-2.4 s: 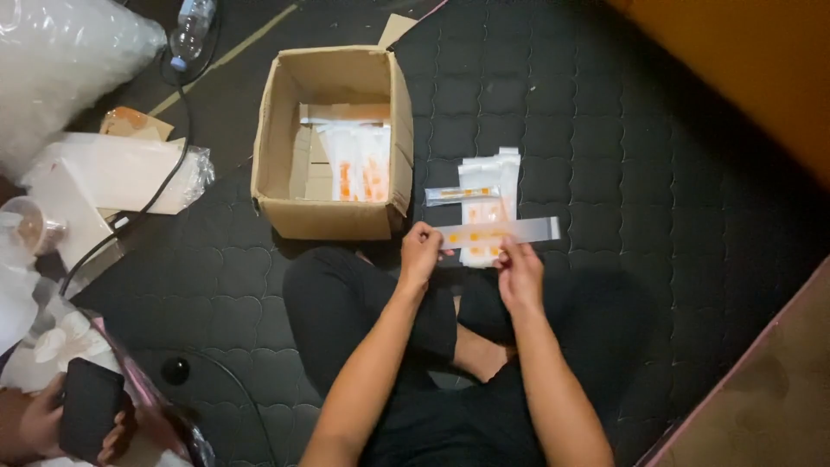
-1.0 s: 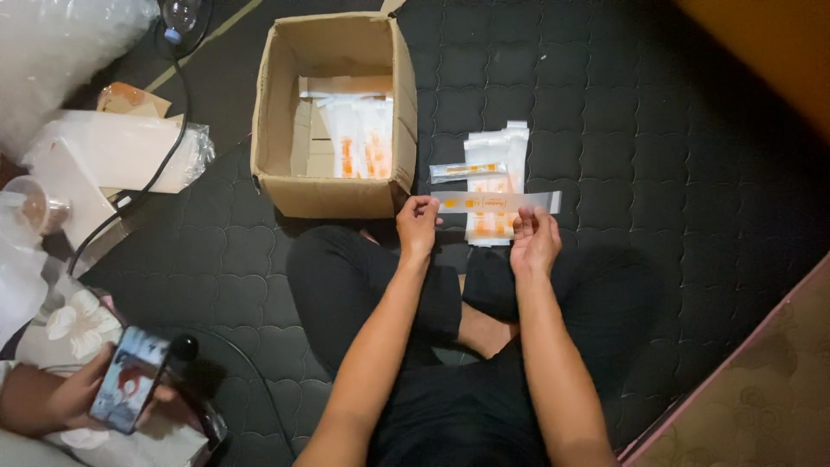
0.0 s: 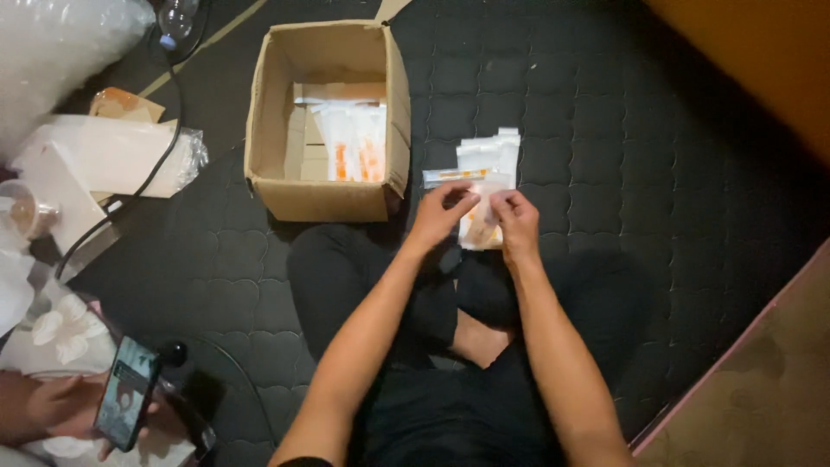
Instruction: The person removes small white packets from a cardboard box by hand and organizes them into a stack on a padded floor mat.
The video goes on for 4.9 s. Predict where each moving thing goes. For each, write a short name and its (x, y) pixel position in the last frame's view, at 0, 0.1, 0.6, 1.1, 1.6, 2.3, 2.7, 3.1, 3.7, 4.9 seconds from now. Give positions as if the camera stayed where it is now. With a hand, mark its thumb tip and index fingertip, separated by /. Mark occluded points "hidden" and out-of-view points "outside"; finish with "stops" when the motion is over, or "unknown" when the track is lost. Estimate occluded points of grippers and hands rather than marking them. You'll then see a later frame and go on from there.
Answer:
translucent white packet with orange print: (484, 214) (477, 220) (472, 200) (472, 199) (470, 201) (475, 228) (488, 213) (472, 211) (478, 229) (510, 219)
left hand: (480, 199)/(472, 184) (476, 196)/(472, 193) (474, 147)/(469, 152) (472, 147)/(467, 149) (471, 148)/(467, 150) (476, 230)/(480, 207) (475, 166)/(482, 172) (474, 165)/(472, 167) (475, 167)/(473, 168) (450, 194)/(447, 193)
right hand: (493, 196)/(493, 197) (477, 201)/(478, 203) (467, 235)/(469, 241) (469, 251)/(471, 252) (466, 255)/(468, 258) (481, 240)/(484, 251) (512, 189)/(492, 181) (481, 218)/(472, 211) (485, 272)/(479, 265) (553, 241)/(583, 234)

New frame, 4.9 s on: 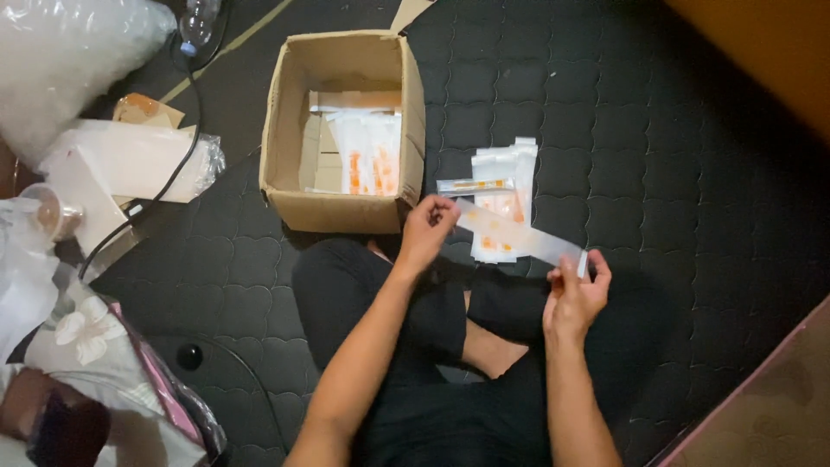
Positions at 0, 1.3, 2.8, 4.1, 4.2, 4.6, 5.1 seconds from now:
translucent white packet with orange print: (519, 236) (498, 227) (491, 239) (484, 216) (485, 218) (483, 216) (500, 217)
left hand: (458, 210)/(454, 209) (433, 227)/(434, 224) (496, 224)/(491, 228) (488, 156)/(484, 160) (487, 156)/(484, 159) (488, 156)/(484, 159) (469, 173)/(468, 174)
right hand: (563, 259)/(594, 252) (546, 224)/(545, 232) (492, 231)/(494, 232) (485, 270)/(487, 275) (485, 270)/(486, 275) (485, 270)/(485, 276) (530, 255)/(529, 256)

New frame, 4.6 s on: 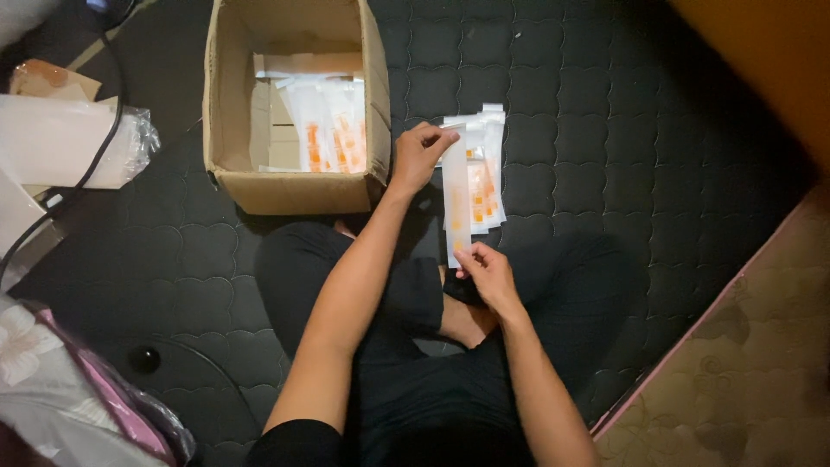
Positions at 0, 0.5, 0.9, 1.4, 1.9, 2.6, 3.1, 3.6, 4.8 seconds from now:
translucent white packet with orange print: (455, 197) (472, 196) (503, 217) (467, 201) (462, 200) (472, 204) (463, 220) (459, 213) (452, 227)
left hand: (458, 132)/(454, 135) (438, 151)/(436, 151) (455, 216)/(452, 214) (409, 207)/(408, 206) (405, 204)/(406, 203) (413, 209)/(412, 209) (473, 206)/(467, 200) (450, 139)/(444, 143) (449, 156)/(442, 159)
right hand: (458, 253)/(459, 259) (504, 235)/(502, 235) (457, 209)/(456, 208) (506, 197)/(508, 206) (520, 196)/(522, 201) (528, 198)/(530, 203) (468, 208)/(470, 207) (449, 235)/(451, 238) (450, 278)/(457, 281)

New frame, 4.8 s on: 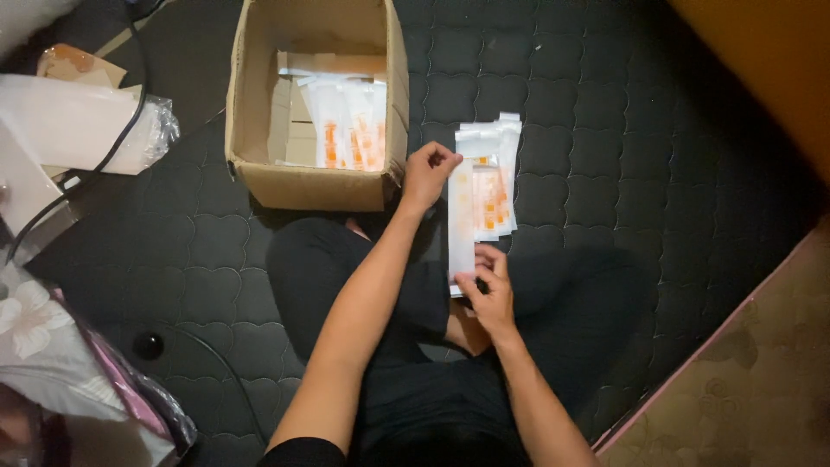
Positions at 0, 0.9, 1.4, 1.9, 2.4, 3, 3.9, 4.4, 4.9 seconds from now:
translucent white packet with orange print: (460, 226) (470, 217) (469, 223) (470, 221) (476, 217) (490, 203) (500, 179) (493, 177) (488, 180)
narrow clear wrapped packet: (460, 162) (460, 162) (460, 162) (460, 162) (460, 162) (447, 159) (466, 139) (459, 152) (453, 158)
left hand: (461, 156)/(454, 159) (476, 162)/(472, 176) (477, 162)/(472, 179) (477, 165)/(474, 177) (480, 158)/(477, 174) (452, 162)/(454, 154) (444, 152)/(440, 146) (441, 145)/(442, 151) (430, 71)/(433, 77)
right hand: (457, 274)/(463, 278) (482, 211)/(462, 207) (477, 267)/(462, 264) (467, 273)/(465, 263) (478, 241)/(502, 217) (486, 212)/(497, 197) (486, 178)/(501, 164) (479, 174)/(499, 165) (515, 173)/(524, 176)

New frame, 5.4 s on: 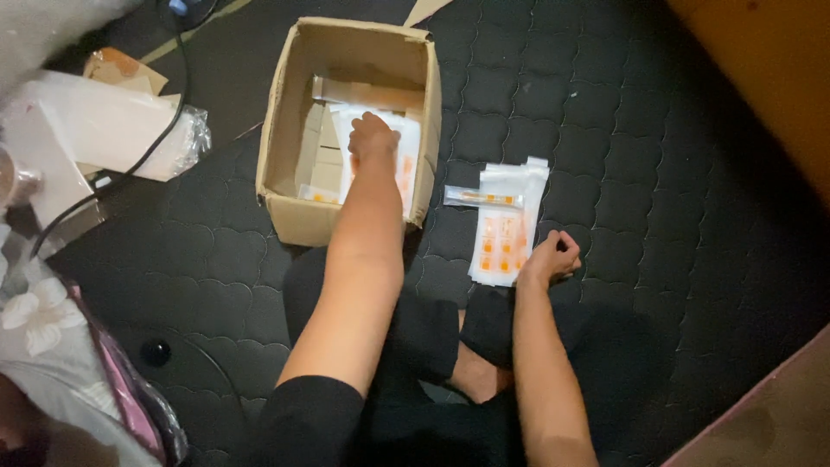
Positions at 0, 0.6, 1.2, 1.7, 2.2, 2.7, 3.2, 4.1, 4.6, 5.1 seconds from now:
translucent white packet with orange print: (367, 95) (358, 95) (365, 133) (370, 172) (374, 185) (358, 194) (458, 247) (492, 270) stops
left hand: (396, 135)/(372, 124) (359, 122)/(355, 122) (352, 130)/(347, 132) (347, 140)/(363, 138) (365, 158)/(376, 130) (334, 145)/(350, 123) (433, 219)/(430, 211) (436, 245)/(434, 242) (441, 249)/(438, 247) (444, 255)/(442, 255)
right hand: (551, 233)/(558, 237) (561, 238)/(562, 239) (540, 246)/(544, 240) (521, 252)/(522, 248) (388, 218)/(383, 196) (386, 197)/(389, 200) (475, 231)/(477, 228) (556, 277)/(557, 270) stops

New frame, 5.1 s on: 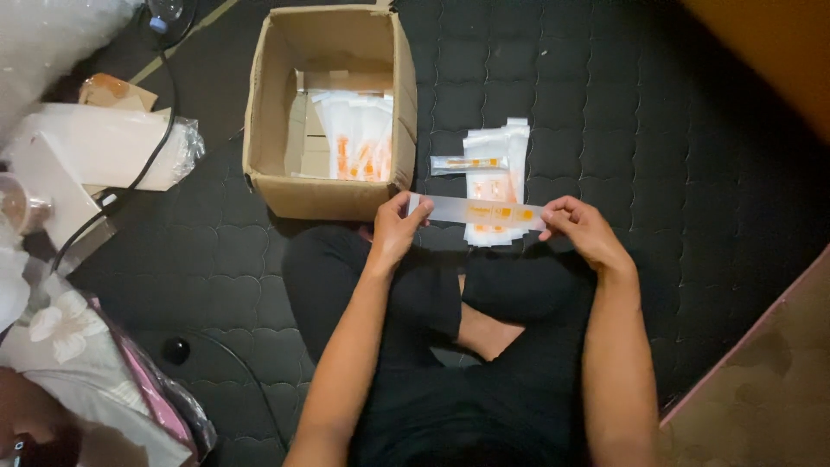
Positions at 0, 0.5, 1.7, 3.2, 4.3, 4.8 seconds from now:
translucent white packet with orange print: (476, 211) (500, 229) (460, 206) (476, 217) stops
left hand: (431, 205)/(429, 205) (458, 256)/(461, 238) (463, 140)/(461, 143) (475, 211)/(477, 203) (426, 193)/(426, 193) (422, 190)/(422, 187)
right hand: (545, 213)/(543, 210) (528, 198)/(531, 195) (462, 264)/(468, 255) (476, 214)/(480, 213) (535, 208)/(532, 206) (529, 214)/(526, 211)

